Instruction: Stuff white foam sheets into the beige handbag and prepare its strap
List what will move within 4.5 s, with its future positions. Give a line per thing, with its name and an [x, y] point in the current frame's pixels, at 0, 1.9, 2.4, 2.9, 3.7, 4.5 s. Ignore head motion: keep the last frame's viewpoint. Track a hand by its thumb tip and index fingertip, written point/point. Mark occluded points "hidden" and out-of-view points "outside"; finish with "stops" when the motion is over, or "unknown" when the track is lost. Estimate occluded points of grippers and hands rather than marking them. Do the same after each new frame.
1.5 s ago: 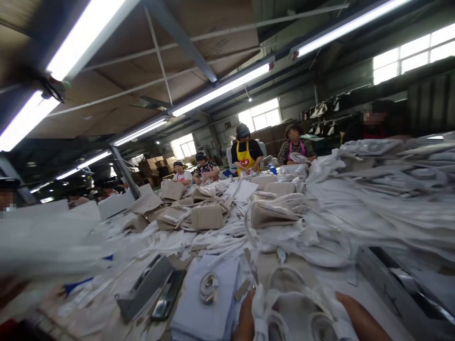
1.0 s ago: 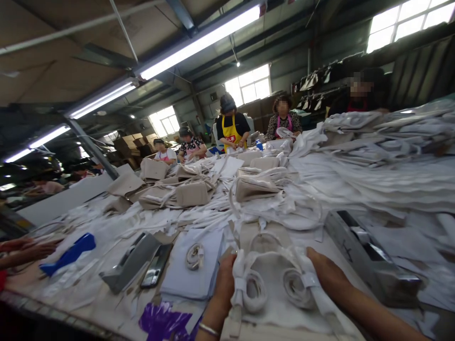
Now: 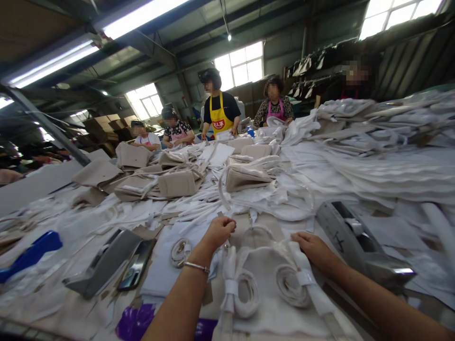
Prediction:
beige handbag: [269, 289] [286, 289] [287, 300] outside [302, 314] [288, 277]
left hand: [234, 226]/[236, 228] [254, 272]/[238, 274] [237, 263]/[237, 255] [350, 310]/[336, 300] [256, 309]/[253, 291] [313, 322]/[300, 269]
right hand: [291, 235]/[295, 247] [375, 314]/[354, 299] [375, 299]/[361, 295] [370, 298]/[334, 285] [350, 310]/[323, 266] [302, 308]/[297, 269]

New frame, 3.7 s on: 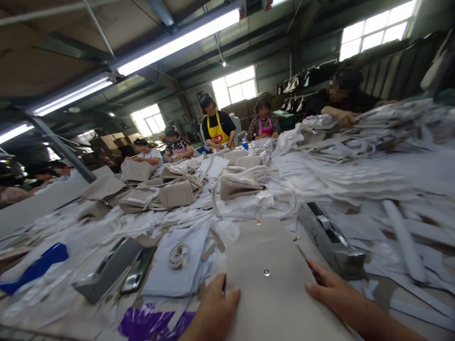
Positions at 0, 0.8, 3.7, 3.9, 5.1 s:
beige handbag: [270, 289] [268, 267] [267, 288] stops
left hand: [235, 287]/[236, 277] [280, 297]/[275, 258] [172, 300]/[177, 297] [174, 298]/[179, 296] [180, 258]/[177, 261]
right hand: [306, 283]/[295, 256] [276, 291]/[277, 261] [285, 275]/[267, 273] [283, 273]/[266, 273] unknown

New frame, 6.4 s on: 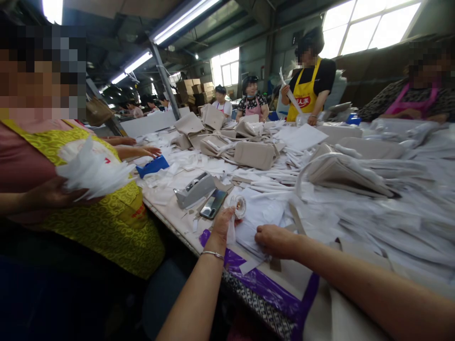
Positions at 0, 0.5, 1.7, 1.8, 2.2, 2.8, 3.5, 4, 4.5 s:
coiled strap with metal clasp: [238, 206] [239, 206] [272, 235] [276, 252] [270, 263] [247, 235] [246, 231] [252, 215] hidden
white foam sheet: hidden hidden hidden hidden hidden [263, 226] [266, 188] [262, 190] [337, 224]
left hand: [235, 206]/[237, 208] [235, 206]/[237, 208] [268, 252]/[269, 241] [273, 277]/[272, 263] [265, 282]/[263, 270] [242, 227]/[246, 234] [239, 229]/[244, 234] [250, 215]/[244, 212] [303, 226]/[299, 223]

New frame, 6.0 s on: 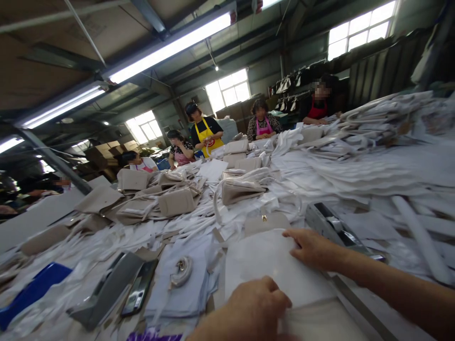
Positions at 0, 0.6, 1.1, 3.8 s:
white foam sheet: [270, 268] [281, 264] [269, 256] [242, 262]
left hand: outside/[292, 313] [288, 284]/[285, 256] [292, 294]/[285, 252] [271, 292]/[271, 263]
right hand: [296, 252]/[282, 237] [302, 252]/[294, 248] [281, 281]/[275, 253] [197, 217]/[196, 217]

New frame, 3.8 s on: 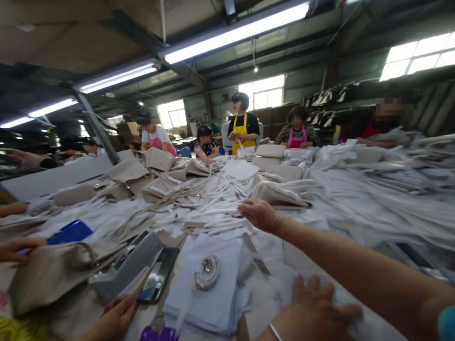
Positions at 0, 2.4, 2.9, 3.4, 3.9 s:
beige handbag: [313, 308] outside outside outside outside
white foam sheet: [299, 289] hidden outside outside outside
right hand: [243, 217]/[240, 216] [361, 288]/[356, 300] [366, 328]/[361, 331] [350, 313]/[363, 331] [350, 328]/outside

